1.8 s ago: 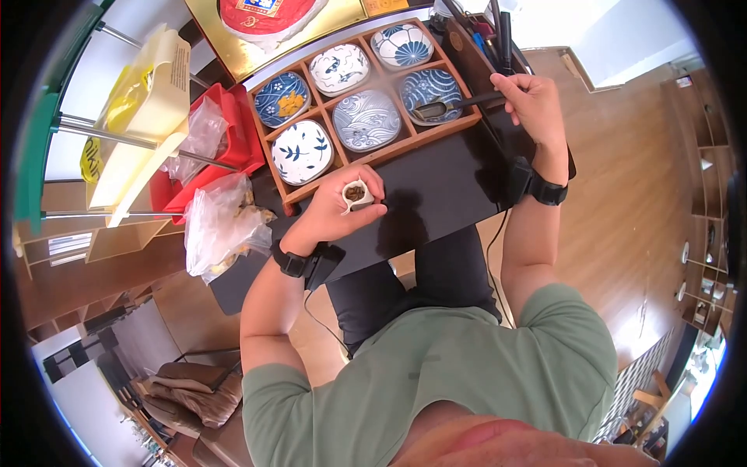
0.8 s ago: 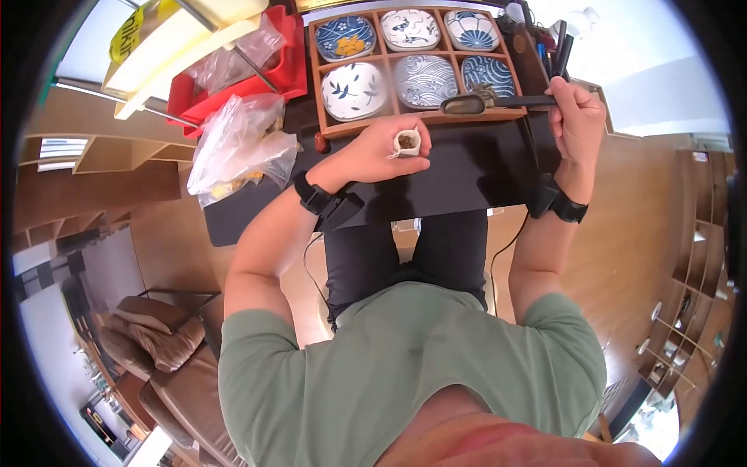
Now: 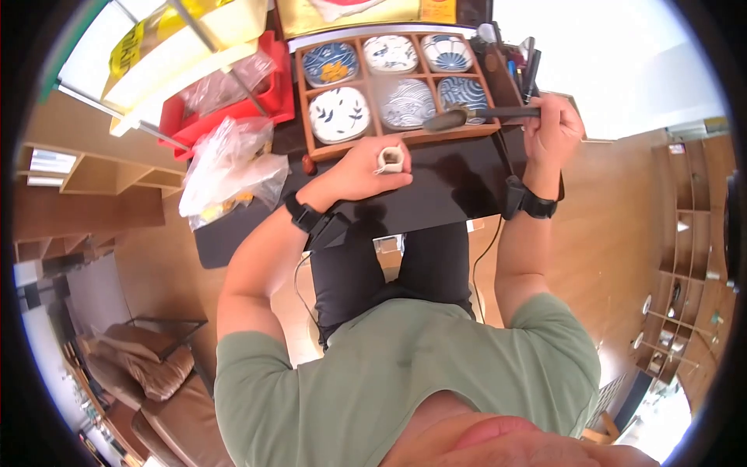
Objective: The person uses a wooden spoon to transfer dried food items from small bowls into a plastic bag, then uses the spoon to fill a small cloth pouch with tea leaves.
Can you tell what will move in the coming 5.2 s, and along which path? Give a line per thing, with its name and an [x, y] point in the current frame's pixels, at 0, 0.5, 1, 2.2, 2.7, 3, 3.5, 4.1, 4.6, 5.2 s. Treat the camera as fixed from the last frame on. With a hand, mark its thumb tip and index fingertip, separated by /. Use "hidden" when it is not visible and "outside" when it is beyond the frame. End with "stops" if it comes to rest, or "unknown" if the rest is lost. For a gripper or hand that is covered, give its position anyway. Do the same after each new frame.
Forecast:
long dark tea scoop: [483, 113] [505, 99] [498, 102] [495, 103] [495, 105] [491, 102] [501, 102] [490, 107] [489, 108] [516, 102]
right hand: [542, 96]/[534, 104] [542, 90]/[538, 94] [525, 91]/[525, 97] [527, 95]/[525, 99] [524, 98]/[524, 102] [521, 94]/[518, 99] [532, 99]/[530, 101] [522, 98]/[518, 103] [524, 95]/[518, 106] [529, 97]/[535, 103]

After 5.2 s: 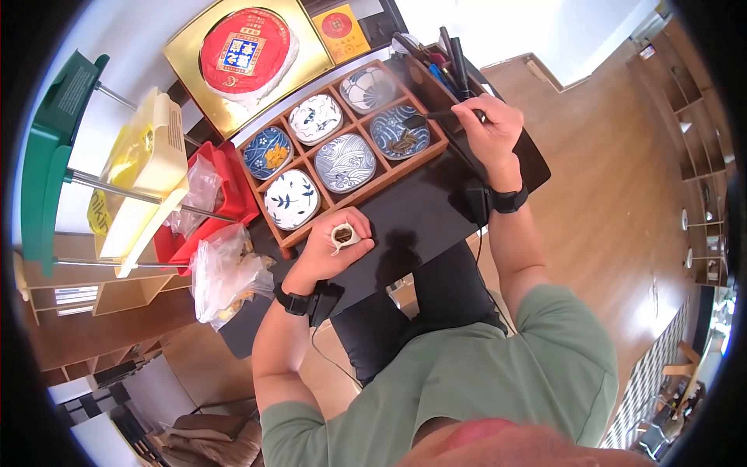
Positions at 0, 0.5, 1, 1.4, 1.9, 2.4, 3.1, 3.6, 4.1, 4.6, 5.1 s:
long dark tea scoop: [441, 114] [433, 121] [433, 118] [429, 123] [427, 124] [432, 118] [423, 125] [398, 163] [366, 205] [432, 109] [427, 121]
right hand: [452, 103]/[462, 105] [443, 97]/[451, 100] [439, 90]/[446, 93] [446, 96]/[451, 100] [444, 97]/[449, 104] [447, 103]/[457, 104] [445, 95]/[451, 106] [428, 104]/[431, 117] [398, 170]/[409, 164] [462, 76]/[463, 82] [447, 94]/[452, 97]

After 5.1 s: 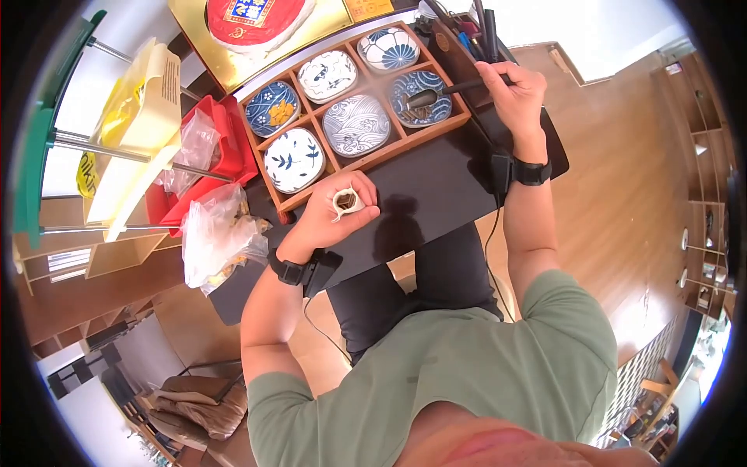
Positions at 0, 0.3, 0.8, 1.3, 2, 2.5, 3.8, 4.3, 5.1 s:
long dark tea scoop: [453, 90] [453, 95] [448, 99] [447, 95] [370, 178] [449, 79] [443, 94] stops
right hand: [478, 65]/[483, 69] [478, 70]/[483, 71] [478, 60]/[480, 79] [486, 52]/[485, 72] [399, 145]/[415, 133] [487, 50]/[487, 60] [473, 62]/[475, 71] stops

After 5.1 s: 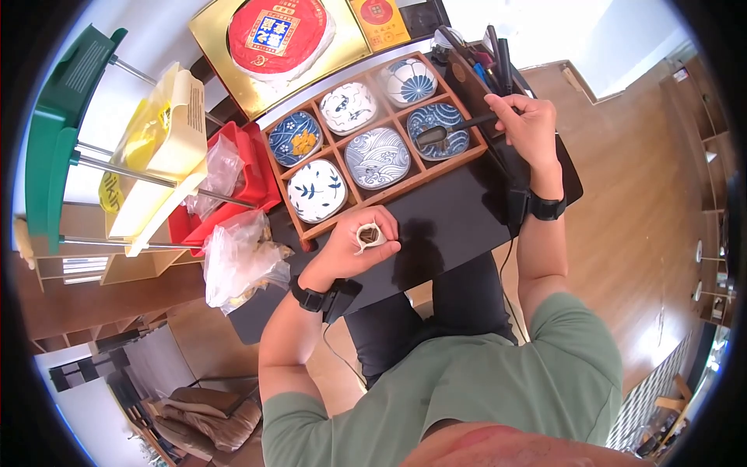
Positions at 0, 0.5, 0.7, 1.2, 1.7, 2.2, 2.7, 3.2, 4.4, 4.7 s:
long dark tea scoop: [461, 125] [460, 126] [463, 132] [470, 136] [448, 154] [402, 211] [472, 120] [465, 134] stops
right hand: [488, 97]/[492, 109] [489, 105]/[491, 110] [491, 109]/[493, 115] [496, 106]/[502, 120] [491, 101]/[490, 119] [439, 177]/[452, 172] [509, 92]/[510, 96] [495, 109]/[499, 112] [503, 108]/[502, 129] [502, 107]/[501, 130]

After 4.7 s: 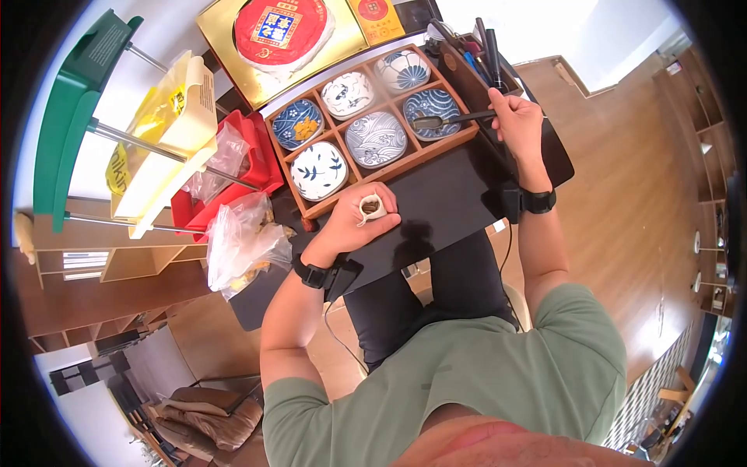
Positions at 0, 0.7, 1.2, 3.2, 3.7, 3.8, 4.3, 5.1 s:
long dark tea scoop: [456, 119] [463, 109] [470, 107] [459, 121] [439, 143] [421, 163] [436, 140] [457, 105]
right hand: [490, 90]/[490, 111] [494, 87]/[493, 100] [490, 93]/[500, 95] [488, 92]/[493, 110] [480, 95]/[480, 115] [459, 116]/[463, 130] [482, 131]/[493, 134] [486, 89]/[491, 91]

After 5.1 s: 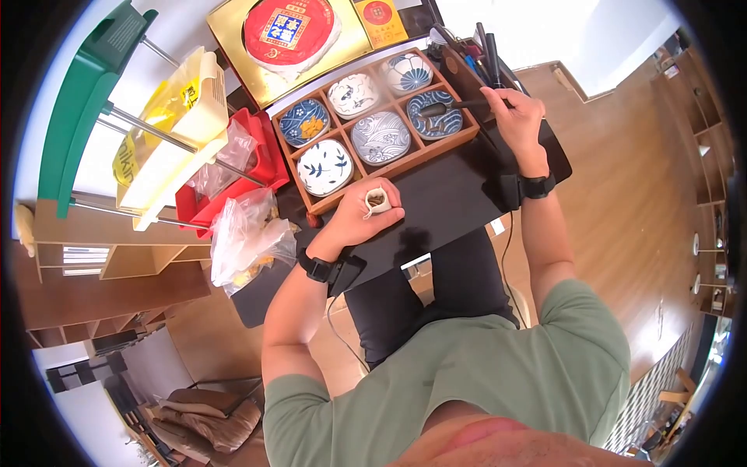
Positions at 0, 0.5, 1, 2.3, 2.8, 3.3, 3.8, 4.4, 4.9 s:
long dark tea scoop: [459, 105] [460, 117] [465, 116] [465, 108] [460, 115] [458, 117] [459, 117] [439, 132] [410, 167]
right hand: [486, 89]/[490, 91] [488, 92]/[489, 100] [490, 84]/[494, 103] [497, 83]/[502, 87] [484, 94]/[491, 97] [487, 87]/[489, 103] [491, 87]/[492, 106] [475, 82]/[476, 105] [443, 129]/[452, 134]

